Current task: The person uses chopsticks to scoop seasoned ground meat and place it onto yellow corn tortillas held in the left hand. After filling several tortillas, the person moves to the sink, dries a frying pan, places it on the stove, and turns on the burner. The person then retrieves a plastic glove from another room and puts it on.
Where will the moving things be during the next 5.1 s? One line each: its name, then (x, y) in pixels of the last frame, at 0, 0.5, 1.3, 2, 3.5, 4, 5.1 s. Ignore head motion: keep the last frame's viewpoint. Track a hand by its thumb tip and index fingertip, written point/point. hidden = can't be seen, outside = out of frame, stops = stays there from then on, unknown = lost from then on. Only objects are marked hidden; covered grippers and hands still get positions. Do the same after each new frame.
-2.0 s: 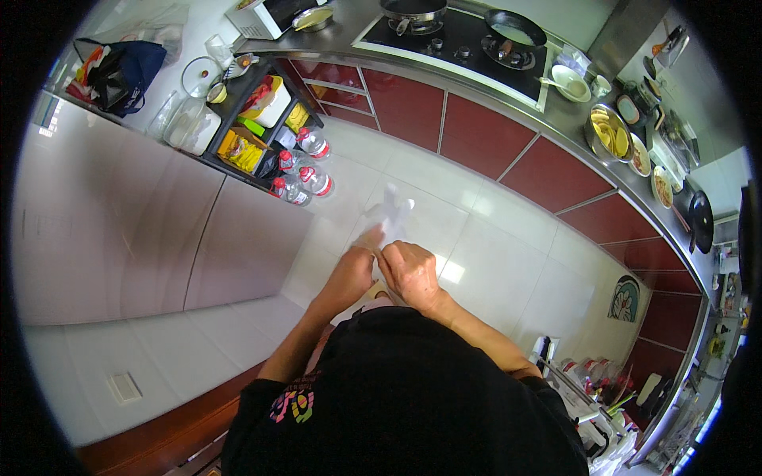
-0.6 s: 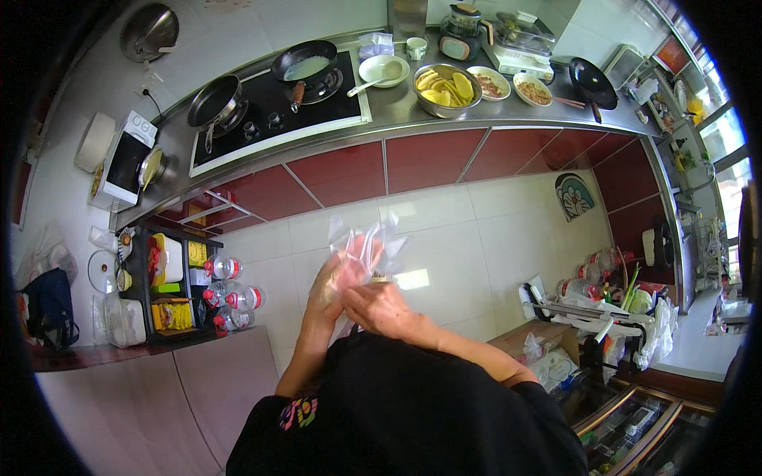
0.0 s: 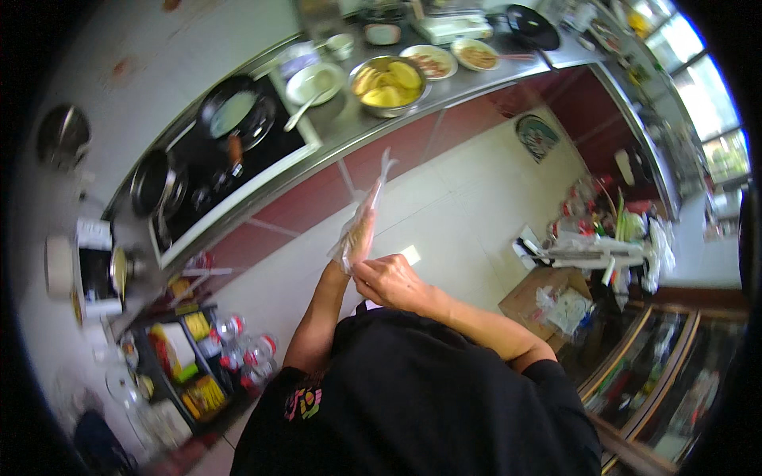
left hand: (371, 206)/(378, 184) (487, 194)/(487, 167) (545, 171)/(552, 163) (606, 113)/(607, 122) (624, 163)/(627, 172) (607, 158)/(607, 165) (590, 144)/(587, 145)
right hand: (358, 280)/(368, 278) (458, 211)/(474, 203) (562, 153)/(564, 153) (605, 116)/(611, 123) (638, 144)/(637, 145) (630, 135)/(630, 137) (643, 225)/(644, 236)

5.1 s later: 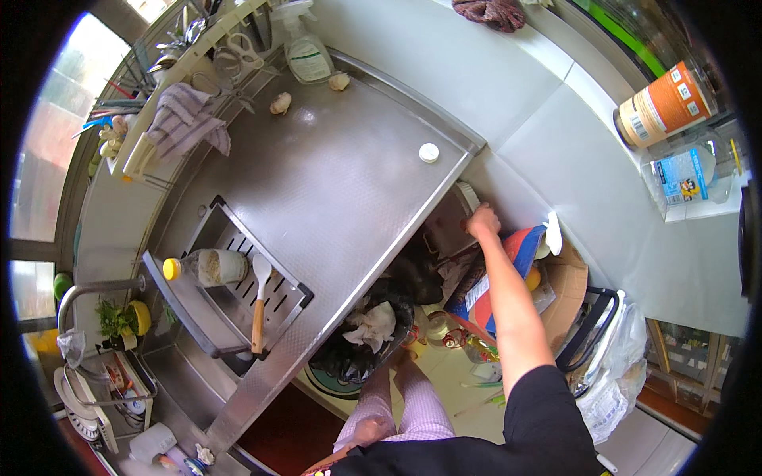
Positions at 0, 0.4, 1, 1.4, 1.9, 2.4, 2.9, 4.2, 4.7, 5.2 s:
white plastic tray with clear lid and red sticker: (451, 220) (536, 263) (362, 200) (357, 198) (357, 198) (357, 198) (357, 198) hidden hidden hidden
clear cooking oil jug with yellow cap: hidden (438, 247) (438, 247) (438, 247) (441, 237) (444, 229) (479, 231) outside outside outside
left hand: (390, 425)/(388, 421) (388, 420)/(386, 417) (367, 423)/(364, 422) (366, 427)/(362, 428) (372, 426)/(369, 431) (376, 424)/(377, 428) (395, 416)/(392, 394) (523, 453)/(517, 444) (562, 455)/(560, 451) (594, 470)/(594, 464)
right hand: (462, 221)/(482, 209) (594, 292)/(605, 271) (384, 238)/(376, 246) (437, 260)/(432, 260) (421, 246)/(425, 246) (443, 210)/(454, 218) (500, 190)/(500, 204) unknown

